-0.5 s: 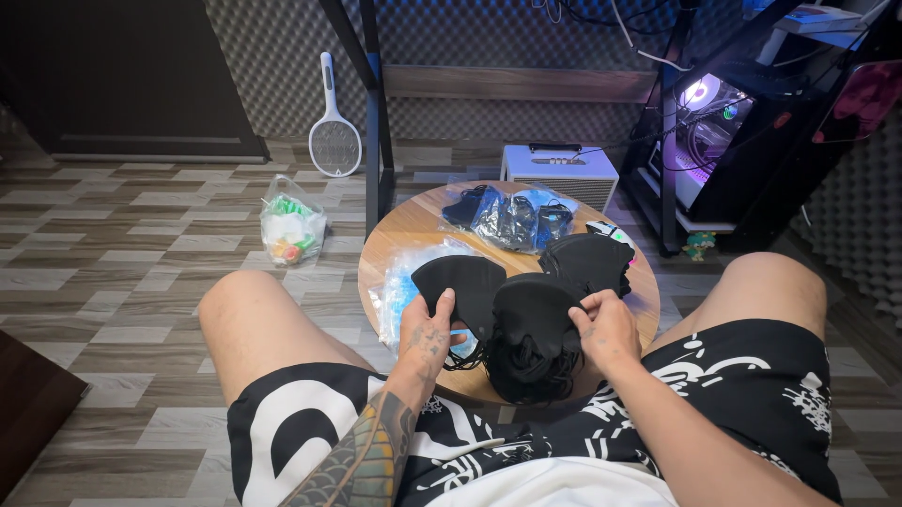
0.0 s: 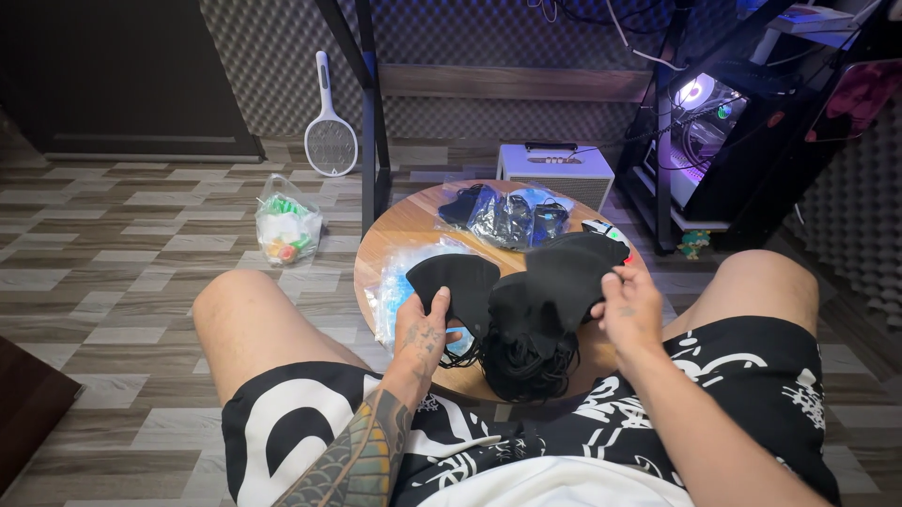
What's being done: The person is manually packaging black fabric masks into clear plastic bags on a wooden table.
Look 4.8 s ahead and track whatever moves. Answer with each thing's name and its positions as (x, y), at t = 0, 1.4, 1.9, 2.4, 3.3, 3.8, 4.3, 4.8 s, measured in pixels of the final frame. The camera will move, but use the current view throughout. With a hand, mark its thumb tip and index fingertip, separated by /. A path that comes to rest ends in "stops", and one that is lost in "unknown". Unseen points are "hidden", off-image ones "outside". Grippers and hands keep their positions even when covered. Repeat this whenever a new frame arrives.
stack of black fabric masks: (457, 287) (497, 297) (508, 302) (502, 297) (464, 292) (464, 293) (455, 289) (491, 302)
black fabric mask: (567, 282) (504, 297) (510, 302) (504, 297) (464, 292) (464, 293) hidden hidden
black fabric mask: (521, 307) (521, 307) (521, 307) (521, 307) (521, 307) (543, 297) (526, 292) (503, 303)
left hand: (444, 288)/(452, 297) (484, 286)/(491, 291) (462, 271)/(478, 267) (451, 260)/(479, 259) (448, 289)/(450, 300) (448, 291)/(450, 302) (447, 286)/(447, 297) (500, 285)/(507, 311)
right hand: (610, 277)/(612, 273) (541, 275)/(536, 277) (543, 276)/(529, 271) (538, 271)/(522, 264) (552, 315)/(570, 291) (580, 297)/(582, 288) (561, 272)/(552, 259) (526, 282)/(535, 280)

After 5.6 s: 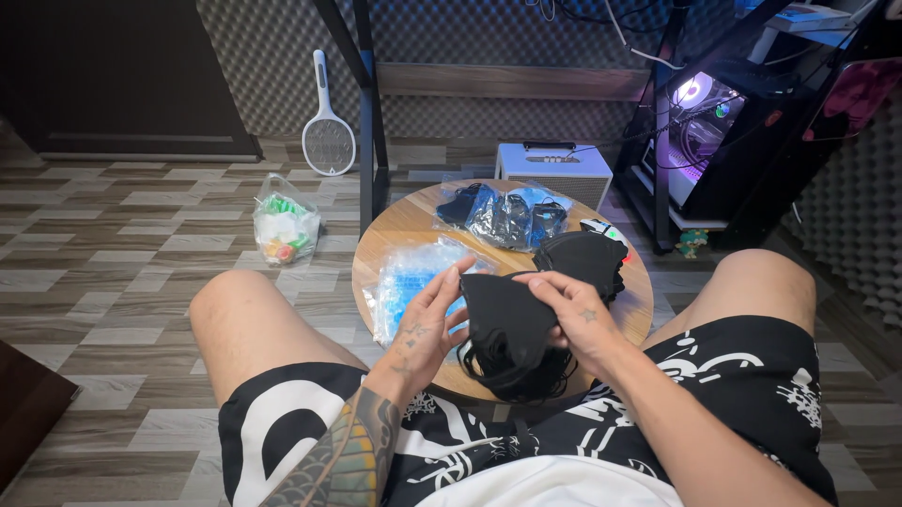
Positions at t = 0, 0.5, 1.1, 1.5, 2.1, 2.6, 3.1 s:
stack of black fabric masks: (506, 310) (493, 305) (468, 295) (469, 297) (463, 295) (473, 299) (491, 306)
black fabric mask: (507, 310) (495, 305) (469, 295) (469, 297) (463, 295) hidden hidden
black fabric mask: hidden hidden (532, 301) (535, 303) (552, 285) (497, 306) (499, 306)
left hand: (456, 269)/(473, 262) (487, 273)/(494, 288) (460, 284)/(462, 292) (463, 287)/(464, 292) (454, 284)/(454, 291) (482, 286)/(483, 293) (479, 268)/(499, 291)
right hand: (532, 281)/(517, 277) (516, 270)/(505, 266) (541, 314)/(557, 287) (557, 302)/(571, 286) (582, 270)/(580, 266) (513, 283)/(512, 274) (513, 285)/(521, 278)

